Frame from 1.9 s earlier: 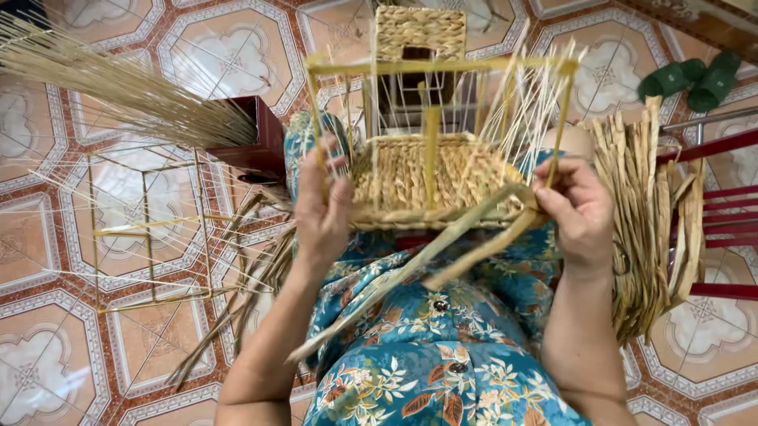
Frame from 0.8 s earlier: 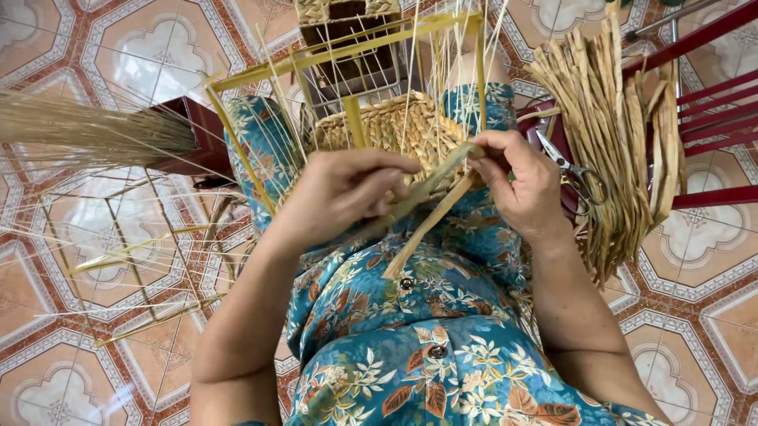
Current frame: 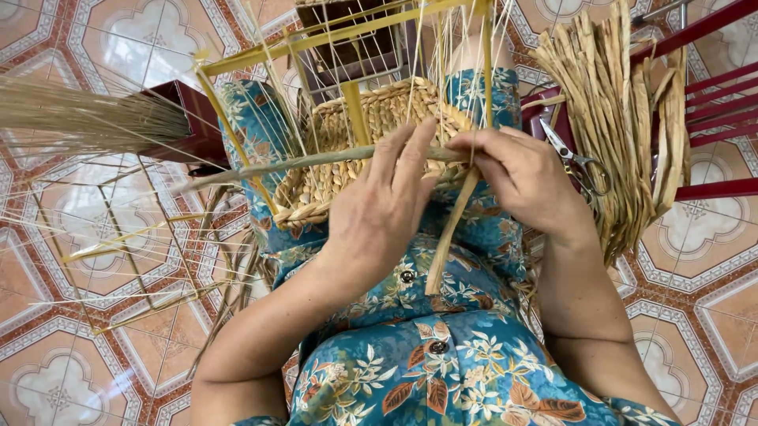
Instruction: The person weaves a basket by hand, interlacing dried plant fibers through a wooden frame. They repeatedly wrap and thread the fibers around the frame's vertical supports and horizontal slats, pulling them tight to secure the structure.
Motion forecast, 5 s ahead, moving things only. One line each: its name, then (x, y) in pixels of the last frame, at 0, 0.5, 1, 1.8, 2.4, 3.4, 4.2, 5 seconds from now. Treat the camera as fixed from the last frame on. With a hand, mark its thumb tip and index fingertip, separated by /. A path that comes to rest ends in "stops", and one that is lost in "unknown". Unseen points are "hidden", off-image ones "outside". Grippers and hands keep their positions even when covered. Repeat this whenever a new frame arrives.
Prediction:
long greenish dried fiber strand: (326, 159) (439, 172) (436, 180) (408, 208) (396, 164) (304, 194) (391, 188) (382, 193)
short tan dried fiber strand: (450, 231) (458, 192) (435, 119) (414, 176) (414, 183) (401, 200) (390, 151) (380, 183)
left hand: (438, 181)/(431, 126) (461, 227)/(423, 202) (415, 209)/(437, 148) (391, 192)/(387, 172) (395, 188)/(375, 157) (369, 188)/(370, 172) (370, 172)/(392, 152) (378, 194)/(363, 180)
right hand: (475, 153)/(460, 140) (504, 132)/(503, 119) (459, 157)/(458, 143) (456, 153)/(453, 144) (428, 180)/(425, 159) (428, 168)/(425, 159) (416, 167)/(415, 156) (408, 181)/(398, 160)

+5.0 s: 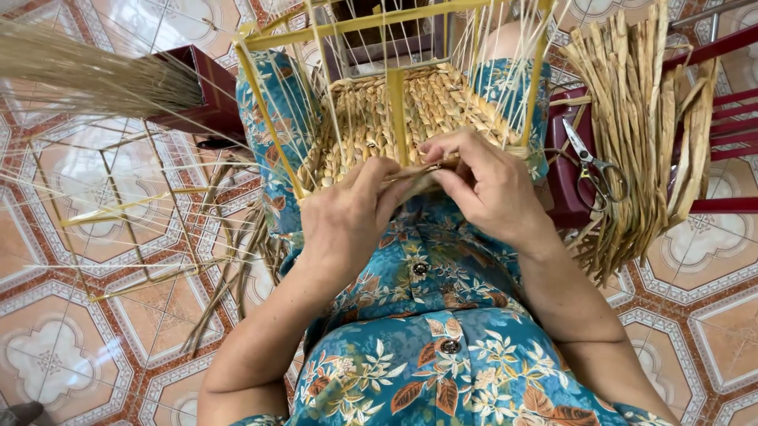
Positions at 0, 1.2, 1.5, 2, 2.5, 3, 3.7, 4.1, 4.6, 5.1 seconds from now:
woven basket with yellow frame: (405, 114) (416, 105) (418, 105) (416, 106) (414, 107) (429, 105) (417, 119) (416, 123) (408, 122) (408, 122)
long greenish dried fiber strand: (415, 183) (429, 198) (426, 199) (421, 204) (420, 204) (410, 228) (410, 228) (368, 257) (441, 196) (428, 197)
long tan dried fiber strand: hidden hidden hidden hidden (650, 112) outside (265, 260) (139, 370) (312, 243) (318, 227)
left hand: (407, 183)/(393, 168) (391, 191)/(384, 185) (392, 193)/(384, 189) (386, 193)/(383, 171) (382, 194)/(379, 172) (379, 191)/(382, 176) outside/(75, 261) (205, 294)/(197, 279) (443, 190)/(438, 178) (440, 182)/(433, 174)
right hand: (437, 173)/(429, 150) (652, 154)/(652, 158) (662, 145)/(676, 135) (643, 147)/(680, 109) (634, 142)/(654, 104) outside/(757, 112) (491, 253)/(475, 227) (458, 173)/(460, 153) (473, 198)/(484, 193) (456, 206)/(463, 204)

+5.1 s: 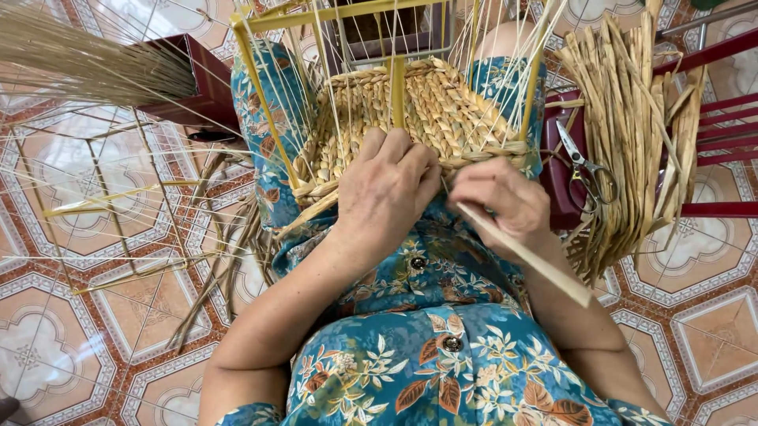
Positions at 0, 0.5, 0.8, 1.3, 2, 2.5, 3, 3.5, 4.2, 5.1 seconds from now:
woven basket with yellow frame: (403, 111) (399, 112) (406, 111) (405, 111) (406, 109) (394, 110) (400, 109) (403, 107) (403, 105) (387, 108)
long greenish dried fiber strand: (423, 177) (412, 179) (386, 153) (410, 58) (338, 189) (291, 202) (344, 174) hidden hidden (303, 193)
long tan dried fiber strand: (310, 213) (436, 178) (342, 221) (290, 240) (375, 203) (286, 244) (375, 185) (218, 160) (265, 181) (333, 198)
left hand: (433, 171)/(426, 163) (391, 196)/(405, 159) (356, 149)/(381, 164) (384, 154)/(375, 111) (319, 185)/(319, 184) (386, 224)/(380, 174) (362, 192)/(342, 184) (340, 142)/(325, 94) (305, 237)/(291, 148) (297, 199)/(300, 182)
right hand: (448, 195)/(455, 193) (473, 127)/(470, 129) (418, 165)/(417, 153) (413, 147)/(416, 137) (432, 138)/(426, 119) (437, 140)/(430, 119) (393, 169)/(385, 155) (403, 171)/(397, 158) (388, 163)/(377, 153) (365, 190)/(356, 164)

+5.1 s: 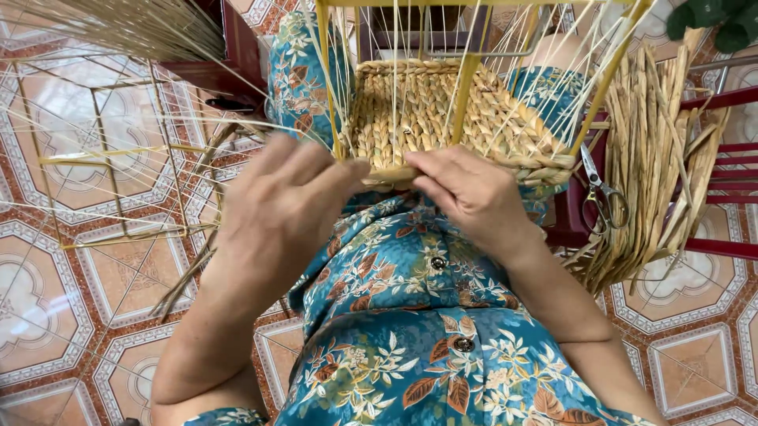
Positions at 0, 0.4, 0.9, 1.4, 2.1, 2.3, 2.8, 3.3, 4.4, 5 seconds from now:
woven basket with yellow frame: (456, 102) (453, 102) (450, 100) (453, 99) (452, 99) (455, 98) (453, 95) (457, 99) (462, 97) (474, 91)
long greenish dried fiber strand: (388, 175) (412, 119) (375, 157) (329, 172) (353, 188) (360, 192) (374, 197) hidden hidden hidden
long tan dried fiber strand: (385, 185) (346, 204) (298, 227) (407, 187) (296, 101) (333, 90) (282, 176) (295, 175) (359, 187) (374, 170)
left hand: (351, 180)/(358, 163) (396, 166)/(393, 140) (429, 200)/(439, 191) (389, 216)/(392, 162) (376, 183)/(376, 162) (388, 138)/(414, 124) (358, 190)/(308, 121) (349, 204)/(354, 167) (339, 178)/(324, 177) (371, 173)/(366, 152)
right hand: (414, 182)/(412, 154) (429, 158)/(431, 145) (415, 166)/(413, 148) (420, 155)/(426, 138) (401, 157)/(403, 146) (411, 159)/(413, 146) (396, 163)/(377, 154) (416, 150)/(409, 148) (371, 159)/(375, 151) (382, 169)/(385, 120)

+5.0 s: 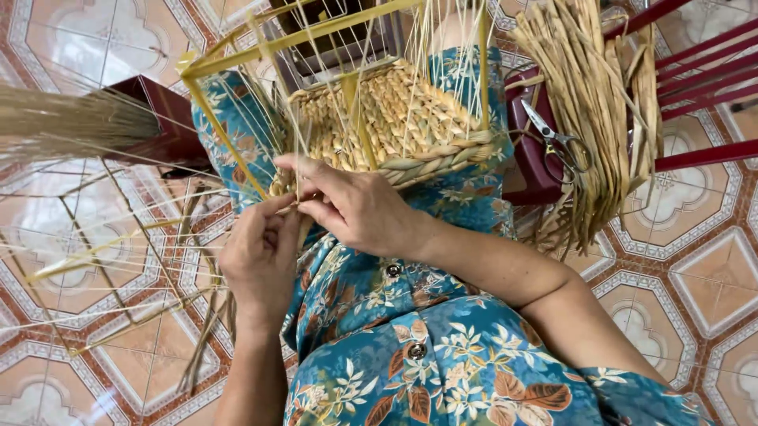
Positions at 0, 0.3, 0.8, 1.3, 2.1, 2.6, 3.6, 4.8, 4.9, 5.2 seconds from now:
woven basket with yellow frame: (365, 109) (368, 115) (358, 114) (369, 116) (368, 115) (347, 123) (290, 136) (298, 135) (299, 135) (289, 132)
long tan dried fiber strand: (296, 211) (307, 219) (301, 225) (307, 229) (306, 230) hidden hidden hidden hidden hidden
long golden dried fiber strand: hidden hidden hidden hidden (607, 106) (396, 257) (157, 315) (134, 323) (121, 327) (166, 198)
left hand: (298, 212)/(285, 195) (296, 203)/(292, 204) (290, 208)/(283, 208) (295, 212)/(289, 209) (291, 214)/(286, 211) (373, 275)/(330, 191) (255, 224)/(244, 212) (244, 239)/(252, 213) (241, 239)/(245, 218) (257, 252)/(218, 234)
right hand: (301, 208)/(285, 165) (428, 207)/(436, 167) (513, 113)/(521, 86) (669, 32)/(662, 20) (606, 111)/(603, 111) (500, 247)/(496, 232) (303, 215)/(302, 206) (260, 223)/(255, 209) (260, 228)/(252, 211) (268, 200)/(257, 184)

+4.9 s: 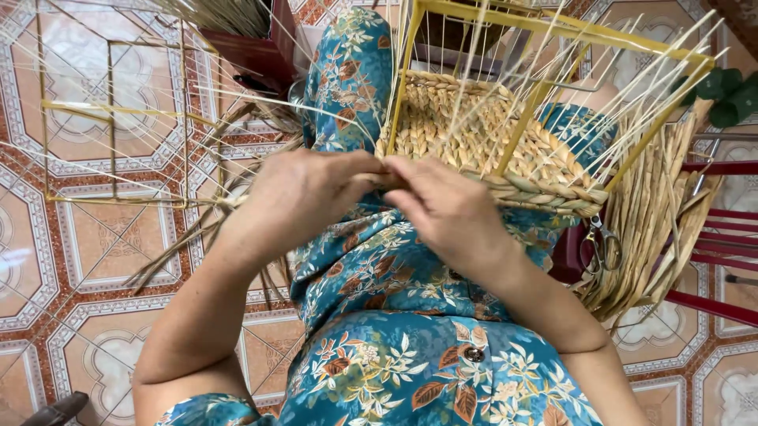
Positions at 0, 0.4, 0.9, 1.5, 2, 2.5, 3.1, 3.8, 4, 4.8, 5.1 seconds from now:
woven basket with yellow frame: (515, 121) (518, 115) (519, 118) (514, 114) (510, 116) (515, 117) (571, 97) (519, 95) (525, 111) (520, 97) (526, 92)
long golden dried fiber strand: (225, 202) (321, 104) (327, 67) (344, 203) (374, 189) (388, 171) (428, 171) (490, 236) (492, 242) (513, 198) (537, 201)
left hand: (363, 179)/(376, 162) (396, 202)/(379, 168) (382, 135)/(399, 104) (268, 120)/(283, 123) (387, 214)/(369, 161) (372, 163)/(369, 150) (343, 90)/(348, 68) (378, 56)/(372, 42) (377, 81)/(368, 66) (601, 160)/(620, 148) (631, 159)/(623, 132)
right hand: (399, 180)/(399, 161) (405, 157)/(409, 138) (402, 148)/(409, 144) (410, 147)/(400, 127) (406, 149)/(396, 119) (406, 156)/(397, 120) (564, 169)/(586, 133) (634, 175)/(642, 152) (639, 176)/(666, 152) (618, 163)/(623, 153) (630, 163)/(631, 150)

